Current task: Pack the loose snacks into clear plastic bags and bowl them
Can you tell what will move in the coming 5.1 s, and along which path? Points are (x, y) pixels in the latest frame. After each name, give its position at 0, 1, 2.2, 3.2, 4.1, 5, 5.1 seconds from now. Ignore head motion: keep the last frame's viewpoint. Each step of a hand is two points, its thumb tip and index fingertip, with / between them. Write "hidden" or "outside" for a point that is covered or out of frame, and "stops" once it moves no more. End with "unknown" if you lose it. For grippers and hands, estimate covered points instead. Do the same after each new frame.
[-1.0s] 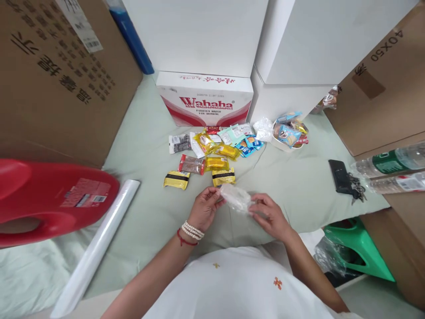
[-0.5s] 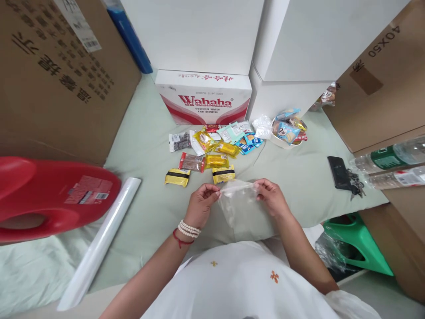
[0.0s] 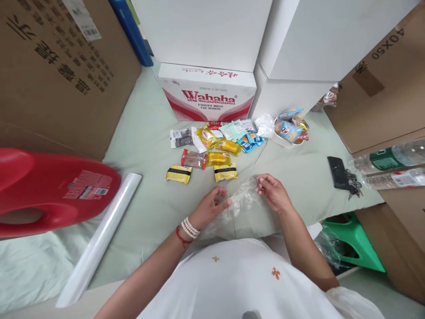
clear plastic bag: (240, 202) (235, 203) (241, 198) (238, 211) stops
yellow snack packet with black stripe: (226, 173) (226, 173) (226, 173) (221, 173) (243, 160) (213, 168) (233, 173)
yellow snack packet with black stripe: (179, 174) (179, 174) (179, 174) (179, 174) (179, 174) (210, 173) (230, 178)
left hand: (231, 200)/(227, 197) (217, 191)/(213, 195) (202, 218)/(215, 196) (215, 218)/(222, 205) (221, 224)/(222, 205) (219, 221)/(218, 200) (218, 219)/(217, 198)
right hand: (259, 178)/(258, 179) (254, 190)/(256, 195) (275, 187)/(275, 179) (225, 172)/(221, 169) (241, 165)/(242, 160) (214, 180)/(212, 167) (232, 185)/(229, 170)

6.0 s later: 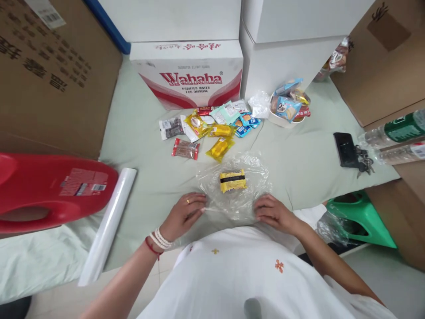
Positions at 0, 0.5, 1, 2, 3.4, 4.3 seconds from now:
clear plastic bag: (234, 191) (226, 175) (235, 172) (233, 185) (224, 187) (235, 184)
yellow snack packet with black stripe: (233, 181) (233, 181) (238, 179) (235, 186) (226, 187) (235, 184)
left hand: (203, 209)/(206, 211) (190, 167)/(189, 172) (227, 182)/(237, 174) (225, 189)/(237, 184) (206, 192)/(209, 189) (230, 187)/(234, 187)
right hand: (259, 218)/(255, 219) (255, 166)/(257, 172) (257, 165)/(258, 165) (241, 187)/(230, 184) (234, 194)/(227, 193) (253, 181)/(253, 180)

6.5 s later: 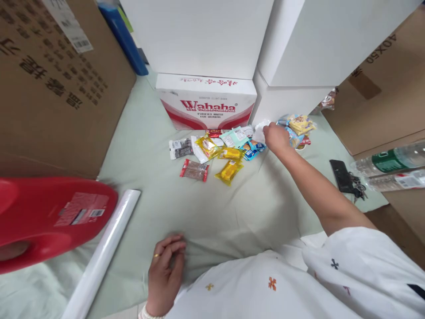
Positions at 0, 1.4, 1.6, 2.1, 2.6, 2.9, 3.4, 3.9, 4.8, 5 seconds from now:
clear plastic bag: hidden (247, 192) (242, 187) (254, 189) (250, 187) (250, 190) (236, 198) (231, 191) (240, 194) (240, 197)
left hand: (181, 247)/(186, 244) (237, 202)/(237, 202) (236, 199)/(235, 196) (229, 200)/(234, 194) (224, 198)/(224, 186) (236, 213)/(236, 202) (230, 191)/(224, 194) (232, 195)/(230, 196) (229, 192)/(229, 195) (221, 188)/(223, 189)
right hand: (266, 133)/(263, 135) (262, 177)/(261, 174) (243, 200)/(244, 197) (281, 182)/(284, 182) (282, 175)/(282, 176) (245, 185)/(247, 193) (240, 205)/(234, 191) (232, 203)/(231, 198) (246, 181)/(247, 182) (251, 180)/(253, 183)

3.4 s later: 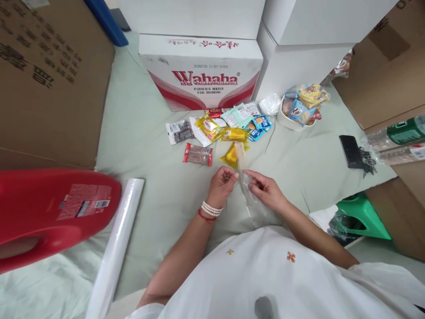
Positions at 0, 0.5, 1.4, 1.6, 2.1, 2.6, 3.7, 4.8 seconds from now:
clear plastic bag: (244, 180) (239, 174) (249, 175) (249, 177) (252, 176) (243, 175) (255, 190) (260, 201)
left hand: (239, 173)/(232, 177) (242, 177)/(239, 178) (237, 174)/(238, 177) (229, 170)/(231, 171) (238, 174)/(235, 177) (227, 169)/(225, 171) (216, 178)/(214, 179) (244, 203)/(238, 181)
right hand: (249, 186)/(241, 172) (242, 185)/(240, 180) (256, 161)/(257, 162) (261, 160)/(263, 163) (265, 157)/(267, 155) (249, 173)/(248, 174) (275, 177)/(273, 175) (208, 133)/(213, 120)

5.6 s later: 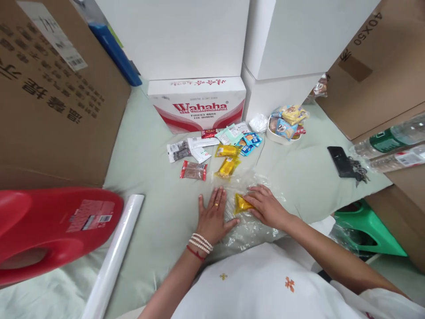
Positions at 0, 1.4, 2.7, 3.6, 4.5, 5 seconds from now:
clear plastic bag: (251, 211) (249, 196) (254, 195) (241, 198) (302, 126) (299, 127)
yellow snack packet with white label: (244, 203) (252, 201) (250, 197) (241, 198) (302, 126) (299, 127)
left hand: (237, 217)/(227, 190) (235, 211)/(246, 203) (246, 209)/(252, 199) (211, 217)/(217, 208) (207, 230)/(215, 224) (207, 229)/(215, 224)
right hand: (248, 212)/(241, 199) (246, 174)/(245, 156) (257, 211)/(247, 210) (235, 212)/(236, 198) (307, 121)/(307, 120) (306, 127)/(309, 124)

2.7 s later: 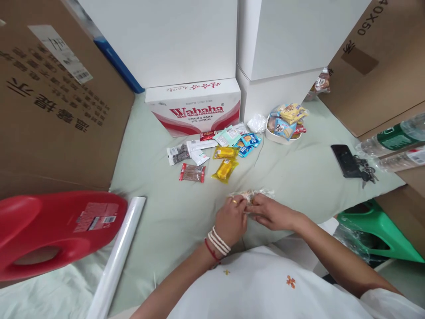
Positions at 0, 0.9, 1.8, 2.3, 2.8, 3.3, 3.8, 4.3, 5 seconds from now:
clear plastic bag: (292, 113) (292, 113) (292, 113) (292, 113) (292, 113) (292, 113) (292, 113) (310, 116) (314, 103)
yellow snack packet with black stripe: (292, 113) (292, 113) (292, 113) (292, 113) (292, 113) (292, 113) (292, 113) (310, 116) (314, 103)
clear plastic bag: (251, 198) (238, 200) (302, 124) (299, 125) (310, 129) (288, 150) (270, 161) stops
yellow snack packet with white label: (247, 199) (238, 200) (302, 124) (299, 125) (310, 129) (289, 150) (270, 161) stops
white bowl of snacks: (284, 128) (284, 128) (284, 128) (284, 128) (284, 128) (284, 128) (282, 127) (300, 132) (303, 119)
left hand: (243, 211)/(249, 201) (208, 219)/(213, 211) (204, 232)/(213, 226) stops
right hand: (254, 214)/(243, 212) (232, 215)/(233, 200) (307, 119)/(307, 118) (307, 125)/(309, 122) (298, 124)/(311, 121) (291, 155)/(289, 141) (289, 143)/(289, 136) (307, 147)/(305, 146) (300, 132)/(299, 131)

